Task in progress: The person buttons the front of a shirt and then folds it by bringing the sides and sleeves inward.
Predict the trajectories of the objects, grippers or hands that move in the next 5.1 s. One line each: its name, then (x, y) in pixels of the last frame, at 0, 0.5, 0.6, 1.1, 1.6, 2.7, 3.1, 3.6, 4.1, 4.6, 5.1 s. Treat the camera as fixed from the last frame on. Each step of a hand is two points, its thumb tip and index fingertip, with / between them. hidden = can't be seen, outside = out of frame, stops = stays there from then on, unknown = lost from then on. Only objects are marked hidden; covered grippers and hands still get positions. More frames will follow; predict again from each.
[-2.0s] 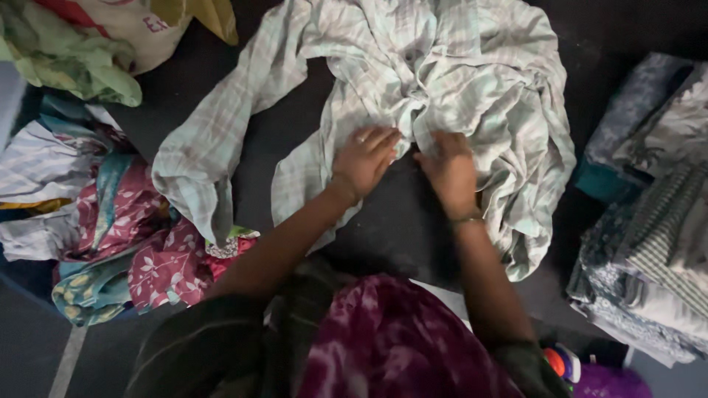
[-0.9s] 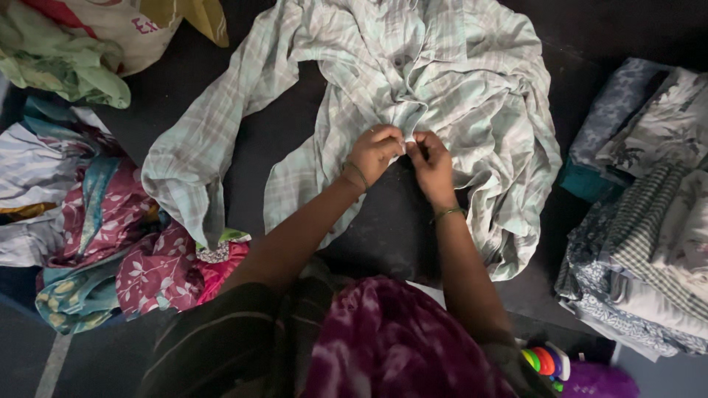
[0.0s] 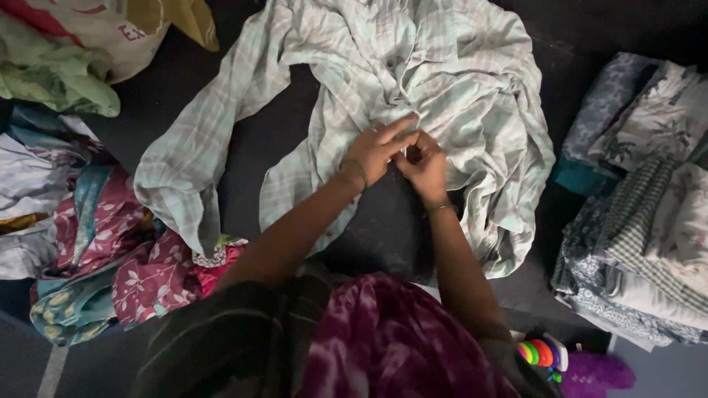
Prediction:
left hand: (391, 151)/(417, 135) (397, 151)/(426, 127) (397, 149)/(414, 135) (394, 143)/(401, 134) (391, 143)/(399, 137) (381, 162)/(383, 160) (389, 148)/(388, 138) (382, 142)/(384, 135) (394, 148)/(416, 139) (384, 135)/(386, 127) (386, 138)/(389, 133)
right hand: (397, 153)/(405, 146) (396, 148)/(407, 145) (397, 148)/(409, 148) (400, 143)/(405, 142) (403, 147)/(406, 137) (401, 163)/(409, 166) (395, 150)/(396, 143) (390, 152)/(391, 148) (381, 155)/(389, 143) (394, 137)/(397, 133) (393, 143)/(399, 138)

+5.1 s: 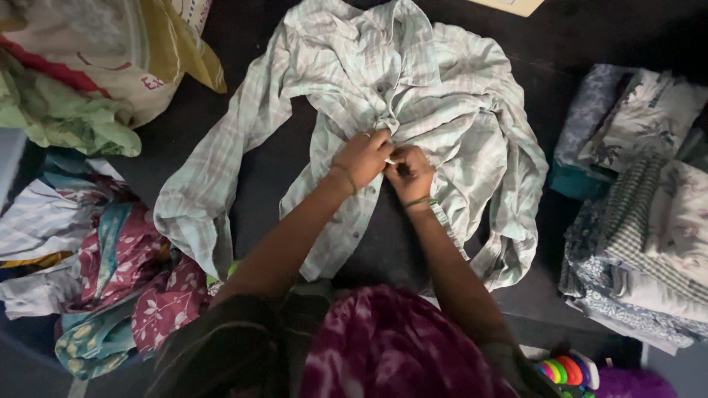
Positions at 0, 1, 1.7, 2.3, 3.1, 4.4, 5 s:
left hand: (385, 158)/(387, 153) (363, 198)/(363, 197) (394, 194)/(391, 192) (396, 193)/(391, 190) (400, 168)/(401, 161) stops
right hand: (391, 162)/(396, 157) (407, 198)/(409, 191) (404, 190)/(402, 187) (400, 197)/(400, 188) (401, 176)/(406, 167) (404, 164)/(408, 159) (405, 170)/(411, 167)

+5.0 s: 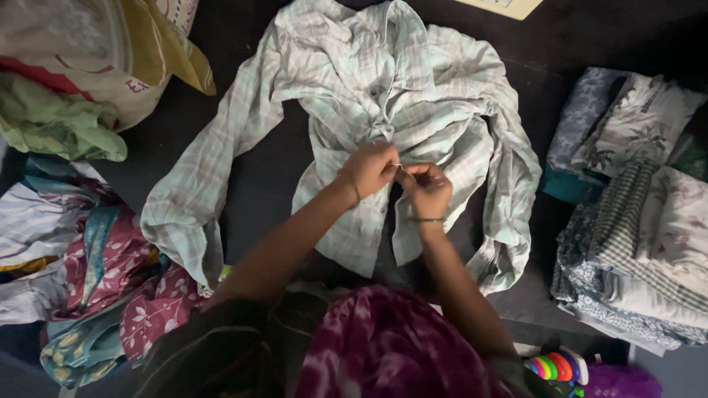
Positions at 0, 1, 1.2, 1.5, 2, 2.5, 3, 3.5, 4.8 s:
left hand: (396, 166)/(392, 162) (367, 184)/(378, 172) (370, 223)/(374, 204) (375, 215)/(376, 203) (381, 205)/(379, 199) (378, 201)/(379, 195) (379, 199)/(377, 193) (385, 201)/(378, 191) (396, 196)/(389, 189)
right hand: (400, 173)/(406, 170) (403, 192)/(411, 185) (407, 203)/(410, 199) (408, 218)/(403, 200) (397, 197)/(405, 194) (390, 195)/(395, 193) (389, 202)/(388, 194) (386, 201)/(395, 193) (395, 193)/(399, 184)

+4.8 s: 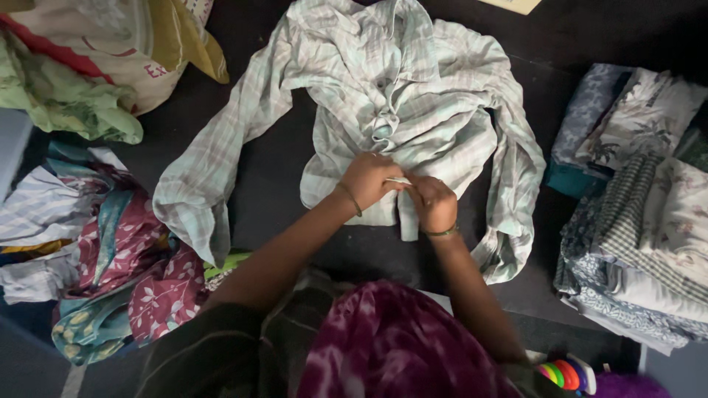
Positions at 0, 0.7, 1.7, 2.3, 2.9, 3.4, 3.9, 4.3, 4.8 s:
left hand: (405, 187)/(398, 180) (400, 183)/(393, 175) (390, 175)/(386, 177) (389, 165)/(392, 161) (350, 72)/(355, 41) (377, 49)/(366, 41) (364, 48)/(365, 48) (322, 4)/(321, 2) (344, 36)/(351, 37)
right hand: (404, 184)/(408, 175) (404, 182)/(406, 177) (393, 178)/(400, 177) (404, 170)/(403, 162) (420, 44)/(443, 26) (450, 42)/(454, 36) (454, 52)/(469, 71) (464, 59)/(462, 61) (483, 59)/(470, 66)

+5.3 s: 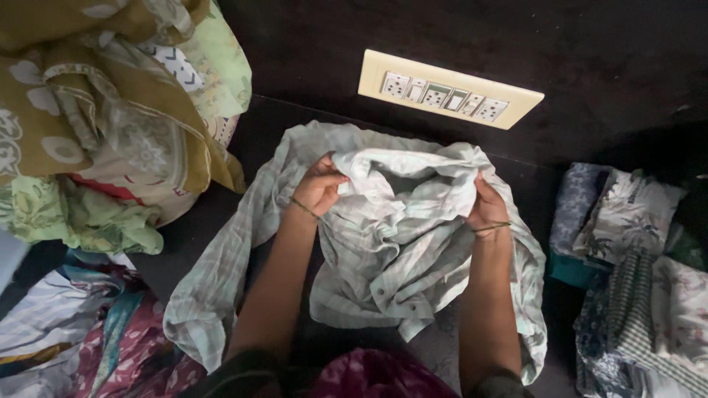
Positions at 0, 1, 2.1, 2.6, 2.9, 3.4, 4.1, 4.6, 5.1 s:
pale green plaid shirt: (389, 238) (390, 237) (401, 217) (397, 219) (384, 210) (323, 215) (363, 216) (369, 211) (365, 201)
left hand: (345, 179)/(346, 159) (372, 191)/(379, 179) (397, 138)/(380, 101) (379, 331)/(389, 276) (353, 282)/(359, 267) (327, 301)/(311, 273) (299, 267)/(299, 262) (319, 217)/(294, 186) (304, 217)/(272, 208)
right hand: (480, 177)/(463, 168) (425, 122)/(421, 118) (435, 144)/(441, 129) (415, 273)/(429, 253) (386, 279)/(380, 273) (457, 200)/(460, 209) (553, 185)/(555, 193) (513, 210)/(515, 210) (508, 232)/(526, 246)

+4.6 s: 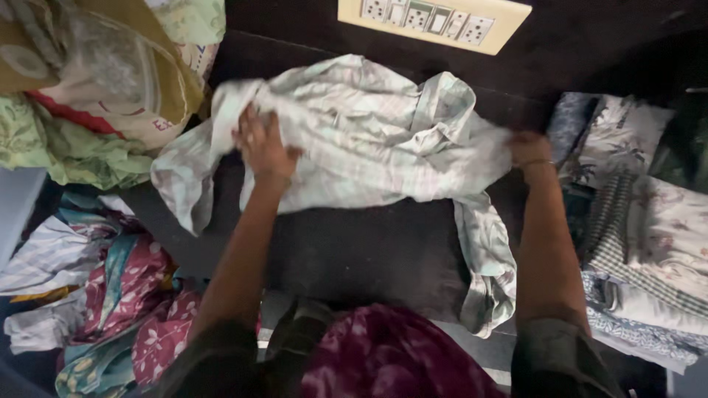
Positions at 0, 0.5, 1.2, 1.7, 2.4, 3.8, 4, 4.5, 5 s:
pale green plaid shirt: (354, 144) (350, 135) (369, 122) (377, 125) (372, 87) (397, 139) (373, 168) (378, 164) (360, 155)
left hand: (301, 150)/(272, 117) (286, 152)/(254, 144) (282, 131)/(273, 96) (295, 112)/(303, 71) (180, 9)/(176, 2) outside (276, 77)/(246, 27) (317, 138)/(306, 112) (343, 127)/(336, 102)
right hand: (503, 139)/(506, 140) (498, 163)/(516, 177) (540, 127)/(546, 117) (533, 121)/(536, 120) (646, 90)/(657, 94) (543, 59)/(550, 51) (513, 100)/(519, 94) (500, 185)/(506, 184) (453, 119)/(449, 112)

